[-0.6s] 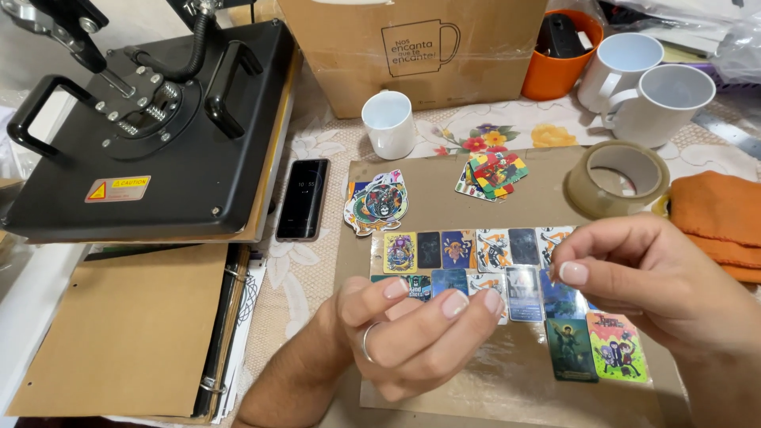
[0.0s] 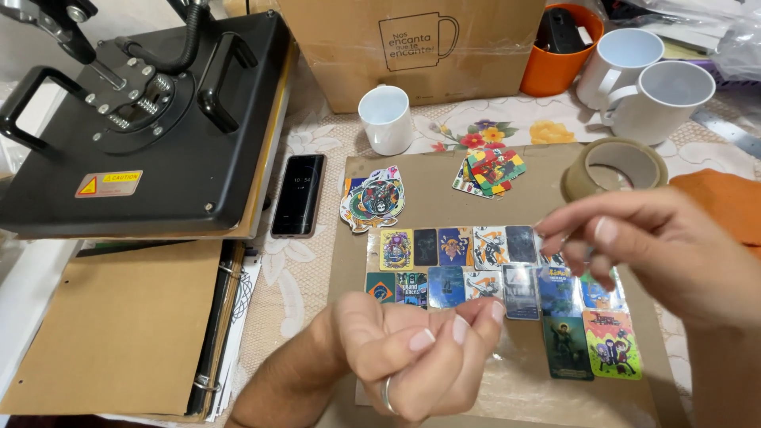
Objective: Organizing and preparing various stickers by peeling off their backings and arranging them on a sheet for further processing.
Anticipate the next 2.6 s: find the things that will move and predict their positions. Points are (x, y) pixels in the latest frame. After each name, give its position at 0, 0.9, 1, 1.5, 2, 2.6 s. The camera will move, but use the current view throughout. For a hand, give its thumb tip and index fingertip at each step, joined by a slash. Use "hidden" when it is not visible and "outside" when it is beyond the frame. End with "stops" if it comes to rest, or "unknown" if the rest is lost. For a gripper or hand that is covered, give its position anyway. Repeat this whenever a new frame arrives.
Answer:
strip of clear tape: (520, 267) (523, 271) (525, 268) (508, 262) (503, 264) (517, 268)
left hand: (481, 302)/(493, 318) (488, 289)/(498, 302) (495, 289)/(499, 295) (475, 263)/(449, 191) (475, 269)/(484, 249) (475, 269)/(490, 258)
right hand: (585, 227)/(544, 226) (559, 270)/(553, 268) (558, 266)/(556, 266) (536, 295)/(541, 263) (561, 276)/(533, 263) (616, 311)/(555, 272)

